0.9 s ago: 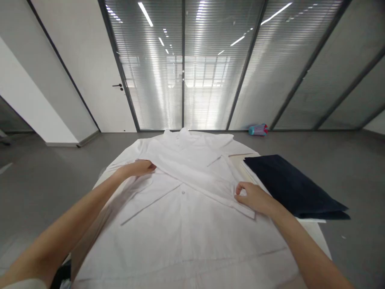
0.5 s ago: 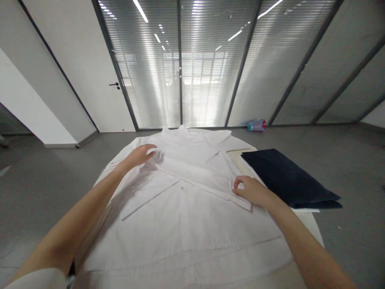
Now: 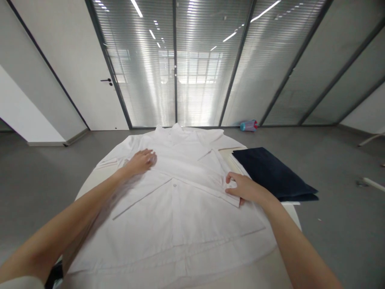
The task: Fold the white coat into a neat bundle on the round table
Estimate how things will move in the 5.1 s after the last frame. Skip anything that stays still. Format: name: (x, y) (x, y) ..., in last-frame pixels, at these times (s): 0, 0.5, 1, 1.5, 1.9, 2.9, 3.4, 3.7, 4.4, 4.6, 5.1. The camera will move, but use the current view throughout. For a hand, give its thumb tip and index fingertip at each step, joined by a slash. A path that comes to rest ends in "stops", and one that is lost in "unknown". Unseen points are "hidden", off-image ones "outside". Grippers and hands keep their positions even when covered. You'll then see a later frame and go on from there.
left hand: (156, 163)/(159, 158) (179, 182)/(180, 184) (181, 187)/(181, 189) (161, 155)/(160, 147) (155, 155)/(150, 147) (161, 134)/(159, 129) (158, 133)/(160, 134) (159, 135)/(159, 133) unknown
right hand: (229, 190)/(228, 184) (231, 188)/(226, 179) (234, 195)/(228, 177) (199, 188)/(201, 172) (204, 191)/(206, 173) (208, 193)/(207, 176) (187, 138)/(187, 137) unknown

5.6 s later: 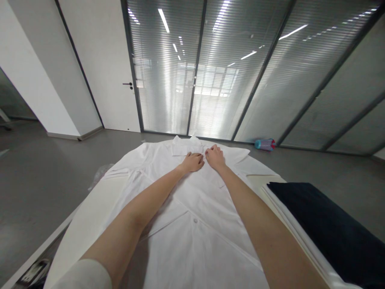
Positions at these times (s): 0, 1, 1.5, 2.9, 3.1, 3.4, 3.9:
white long-sleeved coat: (192, 199) (192, 200) (193, 200) (199, 225) (199, 230) (197, 225) (193, 245)
left hand: (203, 162)/(204, 159) (173, 143)/(170, 147) (175, 141)/(175, 140) outside outside outside outside
right hand: (207, 154)/(206, 154) (179, 161)/(176, 159) (180, 157)/(178, 152) (256, 186)/(251, 182) (262, 188)/(255, 183) (255, 185)/(247, 181) unknown

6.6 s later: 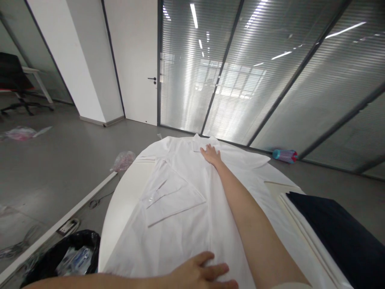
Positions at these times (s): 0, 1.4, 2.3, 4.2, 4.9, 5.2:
white long-sleeved coat: (189, 205) (186, 207) (205, 211) hidden (204, 204) (205, 204)
left hand: outside (172, 160)/(172, 158) (187, 151)/(185, 149) unknown
right hand: (202, 149)/(206, 146) (143, 266)/(150, 270) outside unknown

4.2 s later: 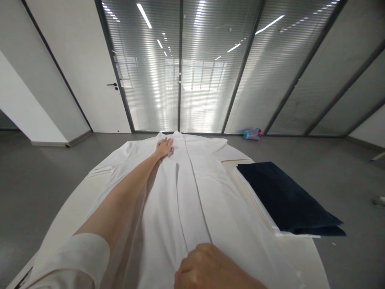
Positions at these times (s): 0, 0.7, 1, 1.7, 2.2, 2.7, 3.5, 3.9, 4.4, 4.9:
white long-sleeved coat: hidden (172, 197) (173, 197) (172, 194) (172, 194) (172, 194) (175, 199) (171, 204) stops

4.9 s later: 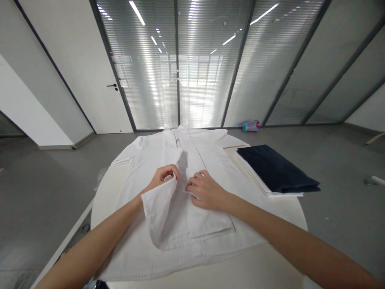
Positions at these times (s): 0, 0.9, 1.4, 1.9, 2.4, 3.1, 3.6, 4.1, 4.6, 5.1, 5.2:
white long-sleeved coat: (186, 181) (186, 183) (187, 182) (187, 182) (188, 182) (187, 199) (183, 180) (185, 181) (186, 196) (184, 176) (184, 178)
left hand: (180, 179)/(176, 180) (191, 160)/(189, 152) (214, 197)/(218, 181) outside (156, 242)/(175, 236) outside/(163, 281) (147, 203)/(145, 214) (155, 213)/(165, 196) (156, 259)/(179, 233) (158, 200)/(165, 204) (159, 192)/(164, 199)
right hand: (190, 193)/(189, 193) (207, 244)/(206, 242) (208, 196)/(209, 204) (225, 204)/(218, 206) (234, 224)/(219, 220) (241, 260)/(222, 261) (222, 196)/(222, 203) (213, 219)/(207, 213) (224, 241)/(199, 228) (207, 198)/(206, 203) (207, 197)/(209, 202)

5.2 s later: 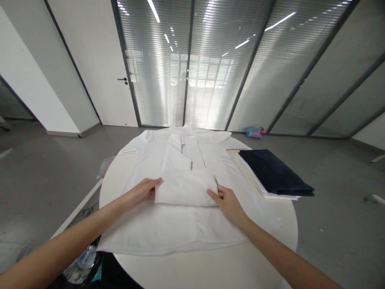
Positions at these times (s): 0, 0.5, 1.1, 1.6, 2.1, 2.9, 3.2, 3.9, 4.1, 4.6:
left hand: (164, 180)/(167, 187) (165, 194)/(167, 181) (167, 180)/(168, 173) (165, 181)/(166, 169) (186, 191)/(189, 173) (180, 159)/(182, 153) (171, 137)/(170, 138) (171, 125)/(172, 129) (174, 147)/(171, 145) (177, 163)/(176, 151)
right hand: (207, 189)/(208, 195) (211, 187)/(215, 174) (209, 186)/(211, 174) (211, 180)/(209, 169) (187, 194)/(185, 178) (191, 161)/(189, 159) (194, 139)/(194, 139) (202, 125)/(200, 130) (198, 147)/(203, 150) (197, 163)/(200, 157)

